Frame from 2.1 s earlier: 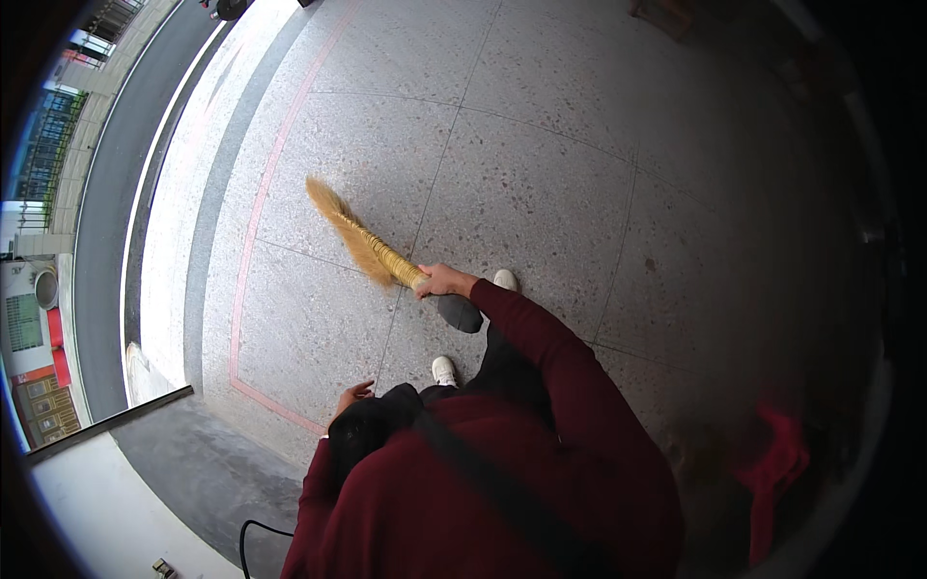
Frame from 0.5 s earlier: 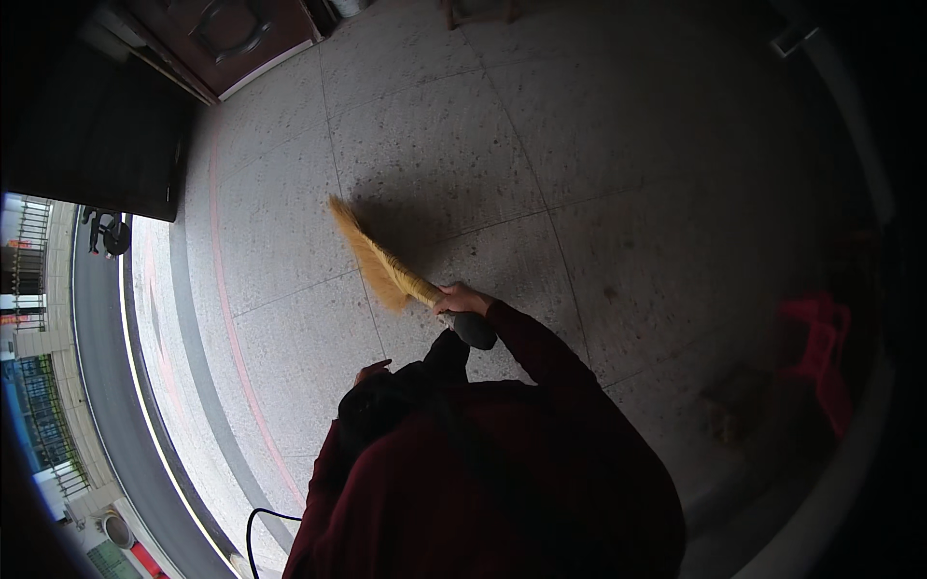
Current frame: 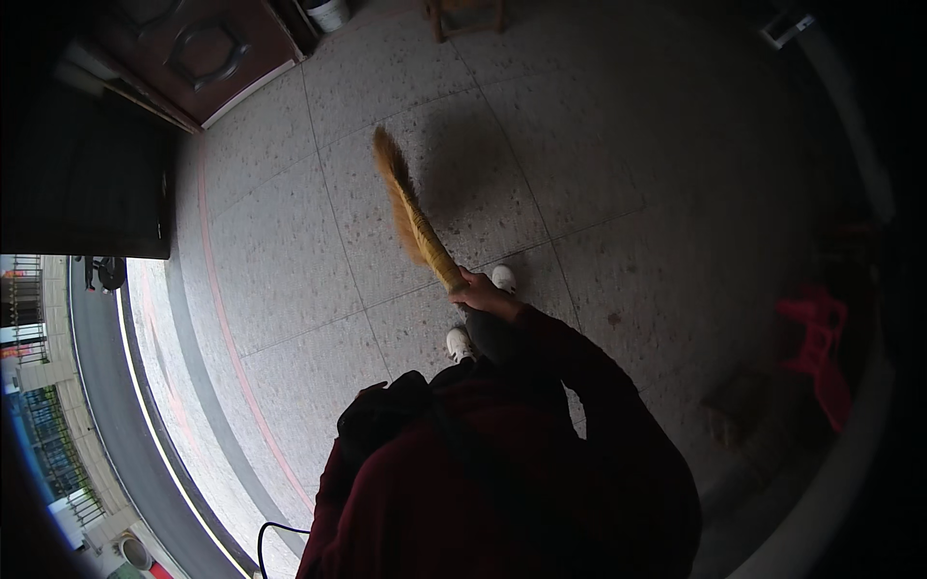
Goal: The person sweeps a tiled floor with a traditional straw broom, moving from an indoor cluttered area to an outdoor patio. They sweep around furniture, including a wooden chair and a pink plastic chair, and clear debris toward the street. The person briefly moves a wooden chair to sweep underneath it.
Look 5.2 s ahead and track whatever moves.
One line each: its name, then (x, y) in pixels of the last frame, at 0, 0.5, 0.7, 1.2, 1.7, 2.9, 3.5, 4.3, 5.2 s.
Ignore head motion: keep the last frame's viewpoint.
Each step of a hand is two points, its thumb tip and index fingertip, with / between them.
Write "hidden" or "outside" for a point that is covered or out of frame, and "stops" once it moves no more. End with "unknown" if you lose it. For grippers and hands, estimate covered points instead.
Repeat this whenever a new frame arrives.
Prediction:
straw broom: (424, 234) (401, 120) (485, 85) (610, 81) (482, 32) (539, 194) (663, 43) (629, 201) (743, 156)
left hand: (386, 390)/(387, 375) (391, 333)/(389, 323) (396, 299)/(399, 291) (403, 202)/(407, 194) (386, 108)/(393, 108) (467, 32)/(474, 37) (524, 1)/(528, 8) (613, 37)/(613, 44) (658, 61)/(660, 71)
right hand: (449, 298)/(448, 276) (418, 142)/(420, 145) (508, 109)/(506, 116) (598, 99)/(599, 106) (496, 50)/(495, 55) (531, 169)/(520, 165) (647, 29)/(643, 29) (603, 152)/(599, 182) (711, 133)/(715, 154)

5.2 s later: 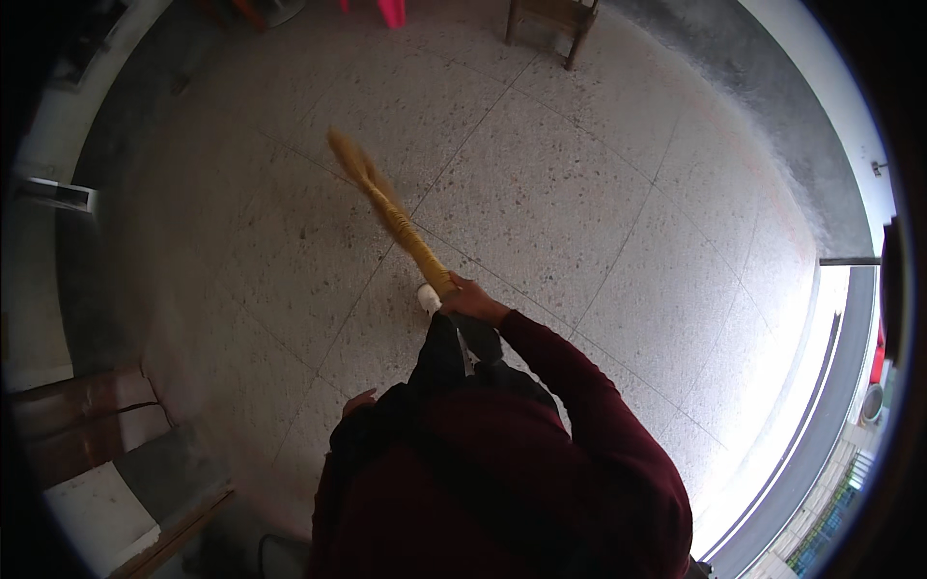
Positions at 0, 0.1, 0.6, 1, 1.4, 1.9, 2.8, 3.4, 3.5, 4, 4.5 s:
straw broom: (404, 232) (435, 222) (589, 207) (591, 156) (456, 94) (504, 47) outside outside outside outside (367, 5)
left hand: (371, 407)/(373, 392) (366, 391)/(369, 376) (350, 300)/(353, 289) (361, 261)/(363, 249) (375, 164)/(373, 158) outside outside outside outside outside (340, 45)/(342, 48)
right hand: (443, 308)/(446, 275) (473, 305)/(478, 265) (567, 266)/(581, 256) (560, 176)/(560, 173) (466, 121)/(469, 117) (521, 79)/(530, 72) (487, 7)/(489, 10) outside (480, 7)/(478, 2) outside (385, 3)/(385, 11)

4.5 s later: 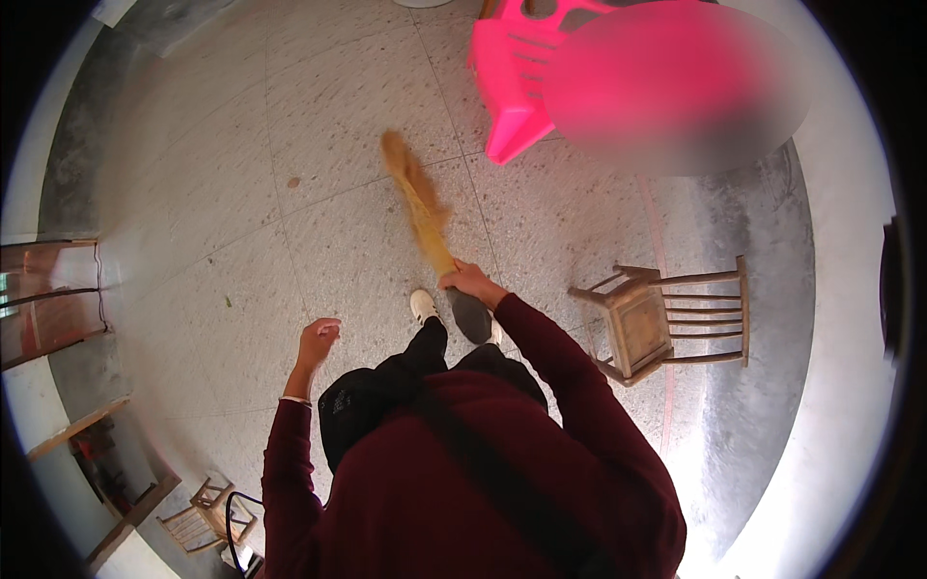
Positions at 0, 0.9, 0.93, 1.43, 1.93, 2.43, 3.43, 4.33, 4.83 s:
straw broom: (432, 239) (412, 104) (409, 95) (447, 44) outside outside outside outside outside
left hand: (336, 328)/(338, 324) (327, 240)/(330, 238) (329, 229)/(332, 228) (338, 138)/(341, 139) (333, 54)/(337, 55) (346, 41)/(350, 43) (342, 31)/(345, 34) (369, 7)/(372, 9) (339, 36)/(342, 38)
right hand: (443, 284)/(447, 265) (418, 140)/(420, 132) (422, 131)/(423, 125) (445, 67)/(448, 69) outside/(443, 2) outside outside outside outside

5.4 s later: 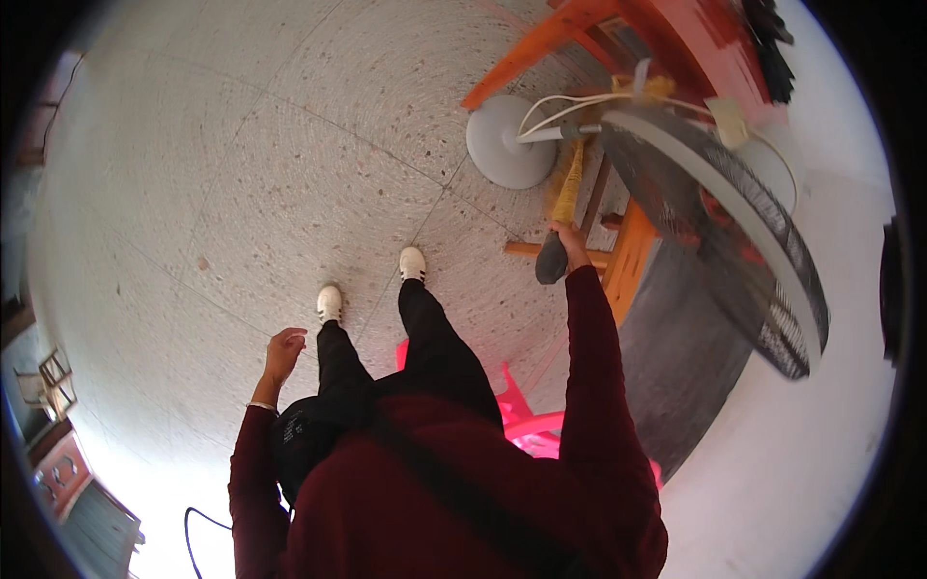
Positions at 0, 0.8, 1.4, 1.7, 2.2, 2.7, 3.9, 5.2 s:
straw broom: (568, 195) (562, 234) (550, 256) (510, 310) (442, 342) (330, 263) (320, 211) (333, 31)
small white scrap: hidden hidden hidden hidden (387, 170) hidden (175, 87) outside
left hand: (301, 339)/(305, 334) (327, 325)/(332, 321) (314, 322)/(319, 317) (284, 321)/(289, 316) (270, 334)/(275, 329) (258, 342)/(263, 336) (222, 335)/(227, 329) (181, 83)/(187, 90)
right hand: (550, 225)/(555, 224) (547, 300)/(571, 278) (524, 327)/(551, 305) (473, 391)/(506, 368) (445, 452)/(466, 420) (382, 355)/(390, 307) (387, 324)/(392, 268) (404, 157)/(411, 105)

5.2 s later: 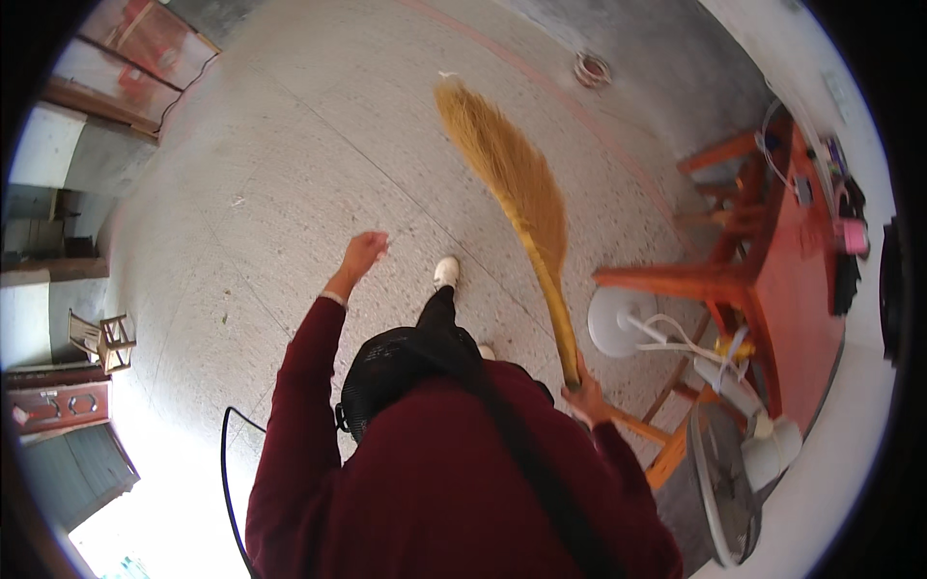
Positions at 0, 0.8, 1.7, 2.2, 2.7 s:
straw broom: (533, 246) (555, 258) (565, 197) (657, 233) (668, 165)
small white scrap: (448, 74) (372, 11) (373, 148) hidden hidden
left hand: (382, 236)/(385, 242) (358, 19)/(361, 23) (359, 150)/(355, 146) (385, 149)/(383, 143) (475, 125)/(474, 123)
right hand: (567, 389)/(582, 351) (586, 452)/(608, 420) (550, 263)/(568, 256) (626, 243)/(626, 247) (649, 196)/(663, 200)

